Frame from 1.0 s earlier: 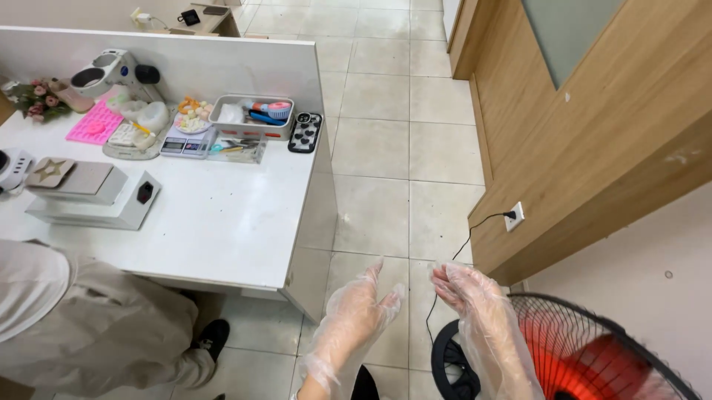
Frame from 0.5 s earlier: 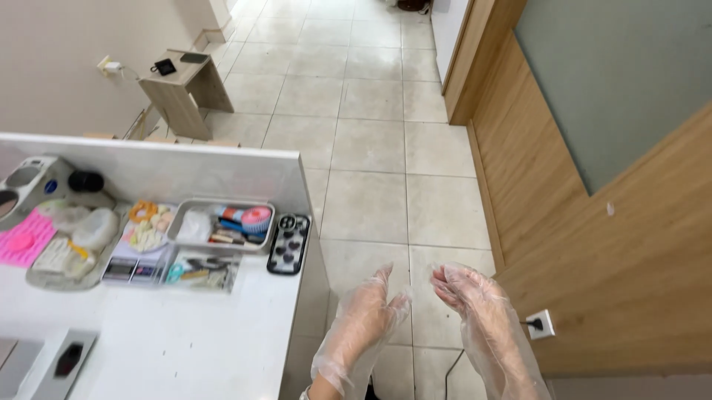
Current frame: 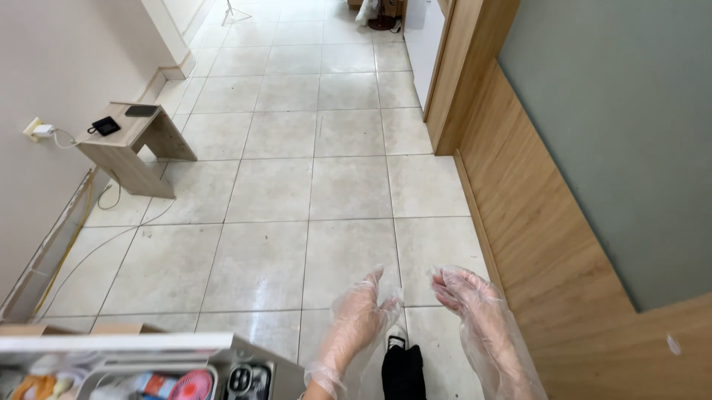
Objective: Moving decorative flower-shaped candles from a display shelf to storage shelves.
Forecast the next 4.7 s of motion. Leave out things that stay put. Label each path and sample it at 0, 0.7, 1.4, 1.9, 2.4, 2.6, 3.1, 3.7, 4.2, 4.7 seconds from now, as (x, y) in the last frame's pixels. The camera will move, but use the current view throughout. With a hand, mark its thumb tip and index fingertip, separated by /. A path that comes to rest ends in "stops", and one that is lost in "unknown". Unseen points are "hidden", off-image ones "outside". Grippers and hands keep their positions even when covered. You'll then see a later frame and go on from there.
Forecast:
left hand: (395, 297)/(377, 266) (349, 95)/(335, 86) (362, 17)/(359, 11) outside outside outside outside outside outside outside
right hand: (452, 274)/(441, 273) (416, 84)/(413, 90) (389, 7)/(386, 17) outside outside outside outside outside outside outside

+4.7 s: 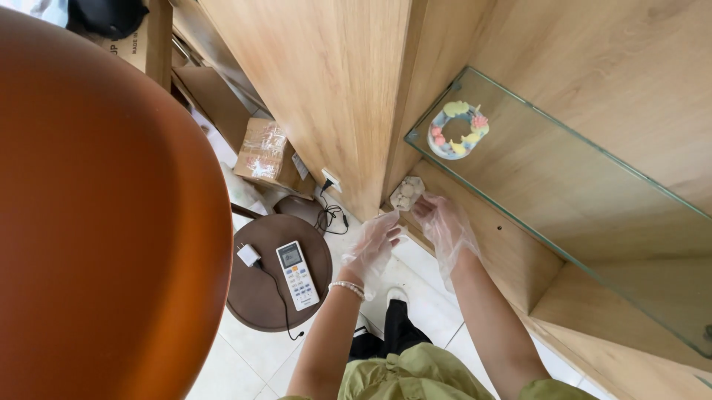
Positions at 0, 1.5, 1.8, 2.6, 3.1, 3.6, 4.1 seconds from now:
white hexagonal flower candle: (407, 193) (418, 185) (428, 187) outside outside outside outside
left hand: (394, 215)/(399, 215) (379, 243)/(390, 241) (379, 238)/(391, 236) (466, 308)/(520, 294) (483, 329)/(521, 314) outside/(577, 360) outside/(611, 381)
right hand: (428, 196)/(422, 193) (424, 187)/(422, 180) (432, 192)/(428, 181) (506, 371)/(503, 316) outside/(545, 380) outside outside/(665, 391)

